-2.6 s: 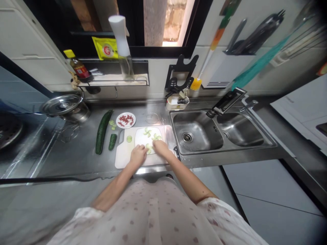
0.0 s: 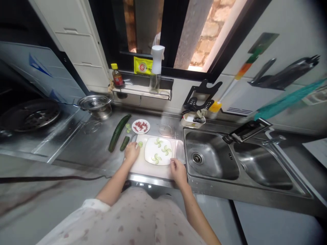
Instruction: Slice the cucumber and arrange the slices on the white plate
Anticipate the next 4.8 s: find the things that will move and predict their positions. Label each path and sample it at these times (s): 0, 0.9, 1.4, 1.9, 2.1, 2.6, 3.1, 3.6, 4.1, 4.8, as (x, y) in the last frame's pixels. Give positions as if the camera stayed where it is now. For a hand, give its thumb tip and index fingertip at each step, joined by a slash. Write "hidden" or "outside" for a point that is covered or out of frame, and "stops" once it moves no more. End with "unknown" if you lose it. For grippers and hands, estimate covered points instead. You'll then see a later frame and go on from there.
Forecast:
thin cucumber slice: (140, 144) (148, 146) (153, 148) (155, 150) (154, 150) (153, 145) (152, 143) (151, 145) stops
left hand: (138, 146)/(137, 144) (146, 145)/(146, 143) (154, 149)/(152, 146) (153, 146)/(155, 147) (154, 147)/(153, 143) (153, 146)/(151, 139) (151, 145)/(151, 139) (149, 147)/(151, 142) (149, 146)/(151, 145) (148, 146)/(149, 146)
right hand: (173, 162)/(169, 159) (164, 153)/(161, 149) (156, 149)/(154, 149) (158, 148)/(156, 149) (157, 148)/(156, 150) (156, 147)/(154, 148) (154, 146)/(153, 147) stops

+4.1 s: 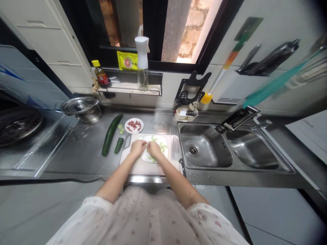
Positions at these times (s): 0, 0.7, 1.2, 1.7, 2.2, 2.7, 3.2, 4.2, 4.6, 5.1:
thin cucumber slice: hidden hidden hidden hidden hidden hidden hidden (137, 144) (140, 142) (145, 145)
left hand: (145, 145)/(147, 144) (144, 145)/(145, 145) (145, 145)/(145, 145) (145, 145)/(145, 145) (145, 145)/(145, 145) (145, 145)/(145, 145) (141, 143)/(142, 141) (135, 144)/(135, 142) (138, 141)/(136, 137) (146, 145)/(142, 138)
right hand: (148, 145)/(148, 147) (149, 146)/(148, 146) (147, 147)/(147, 147) (147, 149)/(147, 148) (148, 148)/(148, 147) (147, 149)/(147, 148) (150, 147)/(149, 145) (164, 153)/(160, 153) (160, 147)/(157, 145) (147, 144)/(146, 146)

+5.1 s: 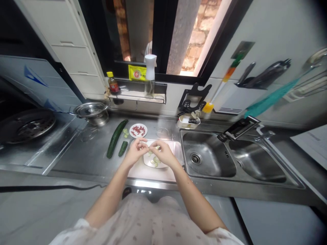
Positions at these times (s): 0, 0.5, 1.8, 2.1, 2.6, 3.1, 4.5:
left hand: (150, 147)/(146, 141) (151, 145)/(154, 149) (153, 148)/(148, 139) (149, 149)/(148, 142) (146, 151)/(147, 148) (145, 152)/(147, 149) (144, 153)/(147, 152)

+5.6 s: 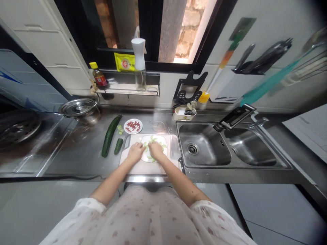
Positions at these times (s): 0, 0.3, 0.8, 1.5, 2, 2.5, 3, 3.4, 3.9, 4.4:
small red chili piece: hidden hidden hidden hidden hidden (135, 125) (144, 128) (152, 133) (153, 135) (152, 138)
right hand: (151, 147)/(150, 147) (155, 146)/(154, 146) (164, 150)/(161, 150) (166, 153)/(164, 154) (167, 153)/(164, 154) (164, 151)/(161, 151) (161, 139)/(159, 141) (156, 135)/(155, 135) (155, 136)/(154, 137) (156, 139)/(156, 140)

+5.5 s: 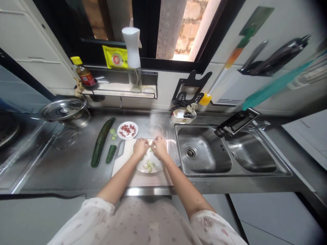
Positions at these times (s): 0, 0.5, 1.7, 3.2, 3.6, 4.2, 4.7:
small red chili piece: hidden hidden hidden (134, 131) (145, 139) (155, 147) (153, 147)
left hand: (149, 144)/(148, 145) (149, 144)/(148, 145) (142, 145)/(141, 144) (136, 130)/(136, 131) (144, 138)/(145, 139) (155, 147)/(154, 149) (154, 148)/(154, 147)
right hand: (152, 145)/(152, 144) (151, 146)/(153, 145) (155, 152)/(155, 153) (159, 155)/(158, 157) (158, 149)/(157, 149) (158, 148)/(157, 148) (160, 149)/(160, 150)

